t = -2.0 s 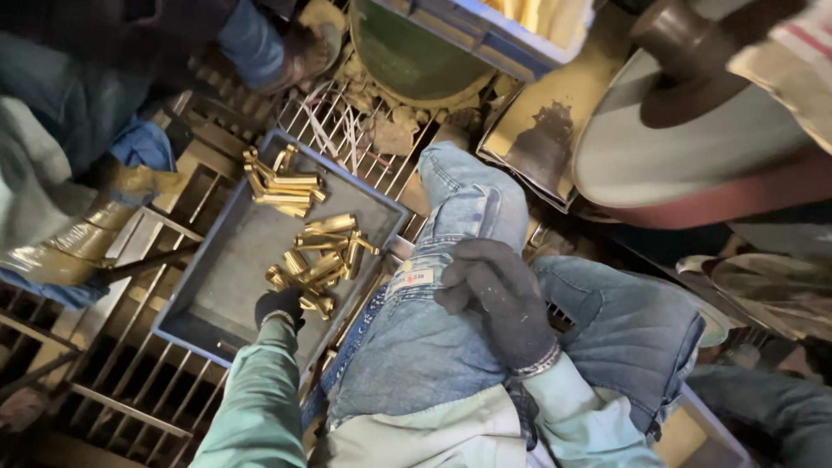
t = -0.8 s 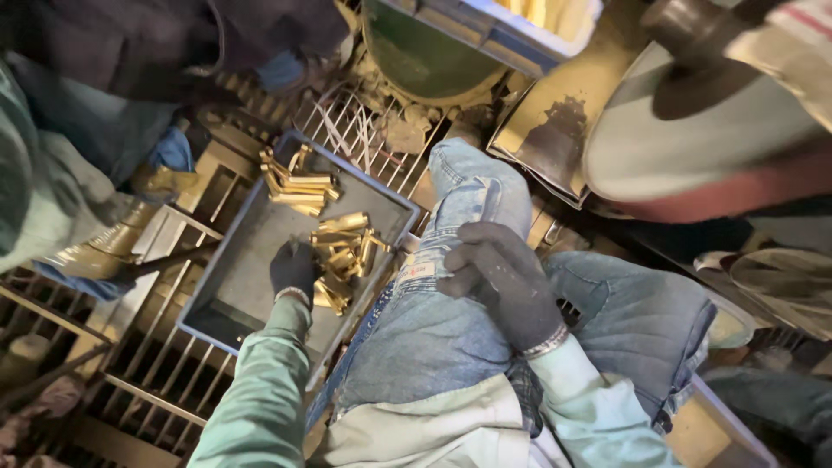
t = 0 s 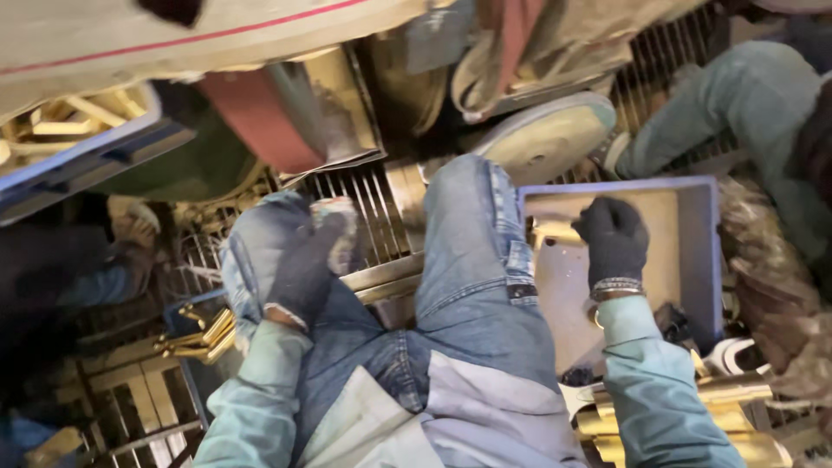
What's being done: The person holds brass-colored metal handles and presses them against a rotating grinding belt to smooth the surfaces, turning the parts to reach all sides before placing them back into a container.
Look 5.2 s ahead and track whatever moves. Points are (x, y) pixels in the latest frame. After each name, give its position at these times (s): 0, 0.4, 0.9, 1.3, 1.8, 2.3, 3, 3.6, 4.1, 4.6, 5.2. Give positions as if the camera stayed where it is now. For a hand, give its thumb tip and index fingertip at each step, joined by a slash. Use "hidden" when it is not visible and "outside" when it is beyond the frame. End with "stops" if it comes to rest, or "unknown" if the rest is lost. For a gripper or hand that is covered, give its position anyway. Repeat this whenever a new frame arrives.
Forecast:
brass handle with angled arm: (551, 233) (547, 226) (527, 192) (355, 247) (333, 187) (351, 176) (346, 178) (328, 190) (343, 189) (335, 195) (324, 193)
small multicolored cloth pad: (338, 231) (331, 224) (352, 221) (279, 244) (285, 200) (296, 194) (290, 193) (281, 205) (289, 199) (278, 208) (281, 206)
left hand: (327, 245)/(342, 216) (326, 221)/(334, 221) (374, 229)/(373, 238) (297, 247)/(311, 252) (310, 207)/(321, 185) (319, 201)/(329, 194) (317, 198)/(329, 195) (312, 216)/(317, 198) (313, 203)/(321, 194) (312, 220)/(314, 202) (310, 214)/(314, 199)
right hand: (595, 200)/(593, 198) (515, 243)/(529, 249) (580, 227)/(546, 223) (417, 251)/(402, 245) (360, 199)/(350, 160) (388, 190)/(382, 163) (377, 169)/(373, 183) (363, 205)/(354, 166) (388, 170)/(391, 191) (374, 194)/(374, 178) (360, 211)/(350, 178)

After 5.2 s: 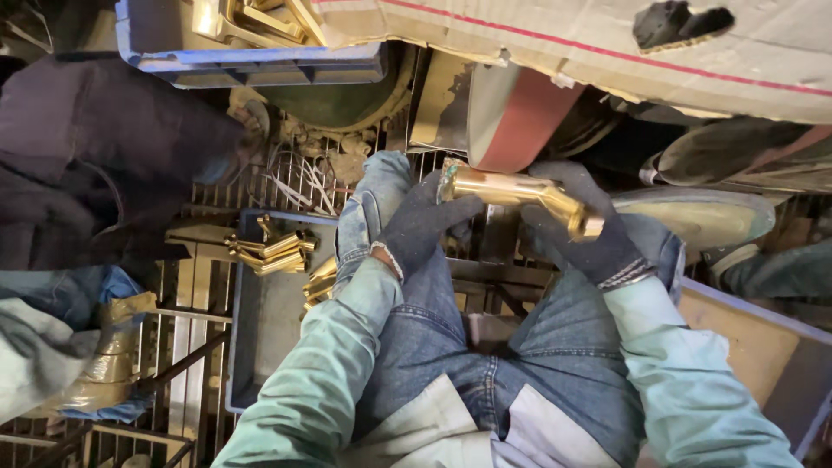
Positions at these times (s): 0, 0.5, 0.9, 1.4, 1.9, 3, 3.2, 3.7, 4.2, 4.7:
brass handle with angled arm: (503, 189) (502, 186) (498, 193) (493, 185) (490, 184) (487, 184) (483, 184) (484, 193) (485, 186) (478, 186)
small multicolored cloth pad: (449, 181) (450, 175) (447, 180) (437, 177) (435, 173) (428, 168) (429, 163) (433, 172) (422, 171) (427, 164)
left hand: (478, 201)/(479, 186) (479, 192)/(478, 180) (477, 210)/(478, 188) (468, 199)/(470, 187) (465, 190)/(467, 179) (446, 176)/(450, 183) (447, 166)/(453, 179) (445, 176)/(452, 190) (442, 181)/(446, 185) (440, 166)/(449, 177)
right hand: (523, 219)/(532, 184) (533, 210)/(524, 192) (534, 206)/(531, 184) (512, 212)/(525, 173) (525, 205)/(509, 193) (514, 199)/(512, 182) (519, 197)/(504, 187) (513, 200)/(513, 192) (504, 208)/(523, 168) (517, 190)/(507, 195)

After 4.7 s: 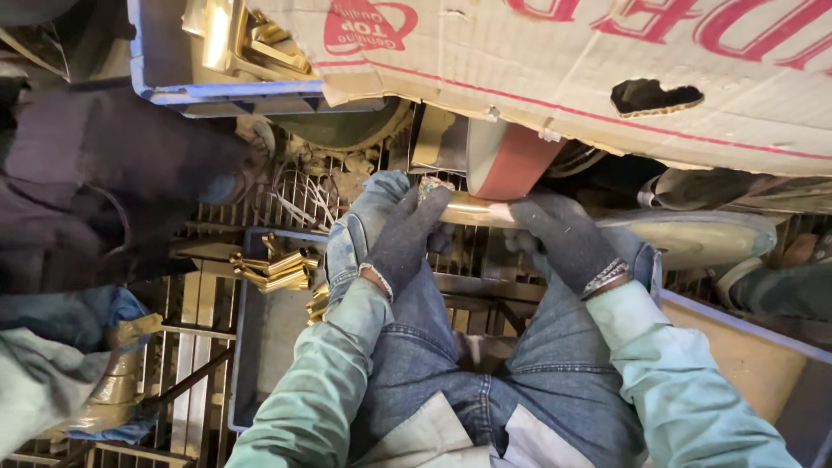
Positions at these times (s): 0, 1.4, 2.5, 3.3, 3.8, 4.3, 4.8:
brass handle with angled arm: (481, 212) (481, 206) (490, 273) (479, 225) stops
small multicolored cloth pad: (430, 190) (426, 188) (473, 222) hidden hidden hidden hidden
left hand: (443, 192)/(452, 202) (444, 195)/(446, 197) (456, 212)/(474, 235) (458, 190)/(486, 193) (455, 205)/(474, 202) (450, 208)/(463, 191) (452, 220)/(456, 202)
right hand: (521, 216)/(511, 220) (509, 219)/(512, 207) (512, 312)/(511, 275) (412, 236)/(422, 210) (442, 201)/(424, 198) (448, 203)/(433, 198) (445, 216)/(428, 214)

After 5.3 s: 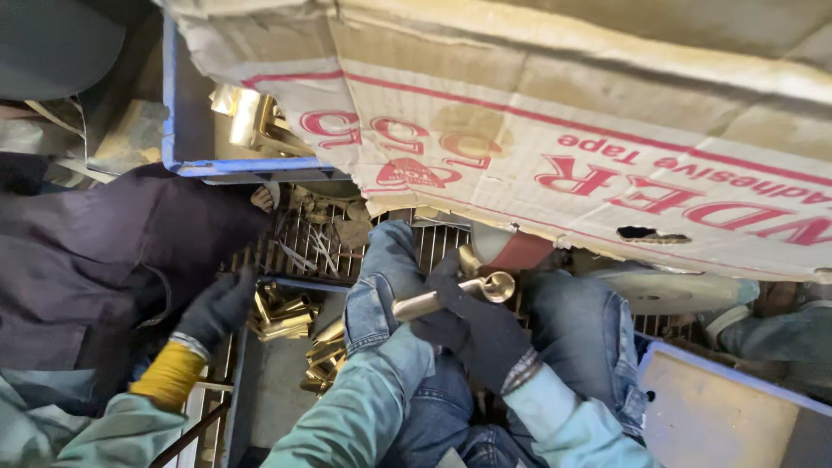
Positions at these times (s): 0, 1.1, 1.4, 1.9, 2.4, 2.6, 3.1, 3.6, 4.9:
brass handle with angled arm: (484, 281) (477, 278) (490, 286) (501, 278) (527, 353) (502, 290) (483, 270) (490, 279) (483, 274)
left hand: (445, 268)/(465, 251) (458, 253)/(473, 252) (462, 265)/(473, 262) (475, 267)/(481, 256) (476, 304)/(503, 295) (472, 253)/(495, 262) (455, 241)/(472, 243) (460, 246)/(480, 245) (469, 241)/(487, 243)
right hand: (455, 294)/(436, 289) (456, 305)/(437, 301) (467, 323)/(453, 318) (475, 328)/(462, 319) (505, 397)/(503, 331) (477, 345)/(468, 299) (474, 302)/(454, 296) (469, 308)/(464, 304) (468, 304)/(472, 306)

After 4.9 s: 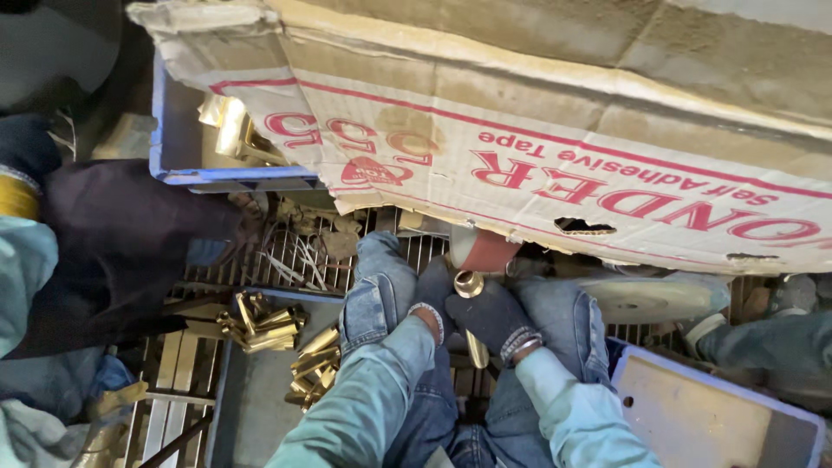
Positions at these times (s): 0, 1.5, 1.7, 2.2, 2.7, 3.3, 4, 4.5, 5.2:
brass handle with angled arm: (467, 282) (491, 372) (494, 416) (469, 289) stops
small multicolored cloth pad: hidden (460, 307) (447, 345) hidden hidden hidden hidden hidden hidden
left hand: (454, 251)/(471, 252) (443, 322)/(484, 335) (433, 357)/(484, 361) (472, 261)/(477, 258) (467, 278)/(459, 270) (438, 253)/(468, 251) (434, 252)/(468, 250) (436, 254)/(465, 257) (448, 266)/(460, 270)
right hand: (451, 311)/(456, 312) (487, 416)/(489, 397) (490, 445)/(505, 408) (475, 325)/(500, 307) (470, 302)/(486, 299) (472, 300)/(482, 293) (484, 298)/(496, 289) (485, 288)/(495, 277) (491, 277)/(497, 264)

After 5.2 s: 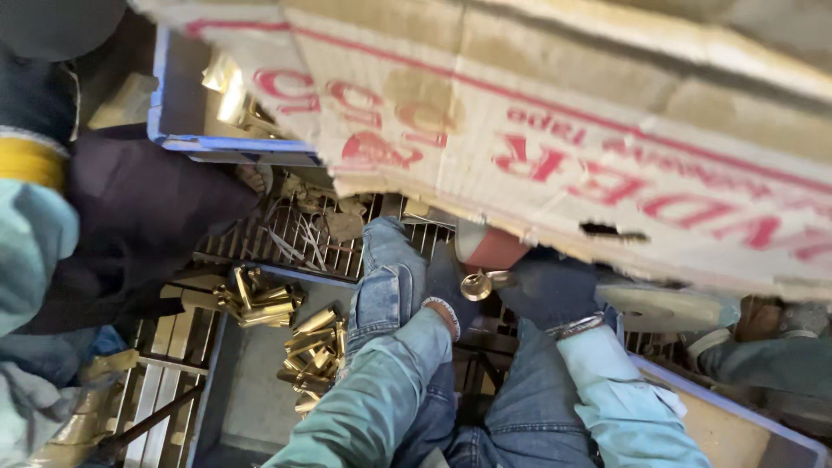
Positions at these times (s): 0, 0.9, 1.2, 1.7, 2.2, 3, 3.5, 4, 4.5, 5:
brass handle with angled arm: (476, 285) (520, 325) (514, 290) (507, 282) (504, 269) (432, 272) (436, 260) (442, 251) (500, 353) (537, 337)
small multicolored cloth pad: hidden (456, 303) (457, 276) (452, 270) (448, 263) (379, 263) (384, 245) (403, 276) (429, 319) (478, 304)
left hand: (456, 258)/(469, 263) (480, 314)/(490, 312) (480, 301)/(485, 288) (477, 285)/(481, 277) (474, 276)/(472, 282) (397, 285)/(402, 258) (402, 243)/(406, 254) (406, 227)/(407, 244) (468, 370)/(455, 305) (470, 316)/(485, 310)
right hand: (503, 273)/(510, 260) (534, 347)/(544, 306) (540, 307)/(554, 274) (518, 305)/(530, 266) (524, 286)/(516, 282) (486, 281)/(472, 276) (486, 268)/(464, 266) (486, 252)/(456, 254) (505, 391)/(510, 343) (571, 364)/(551, 320)

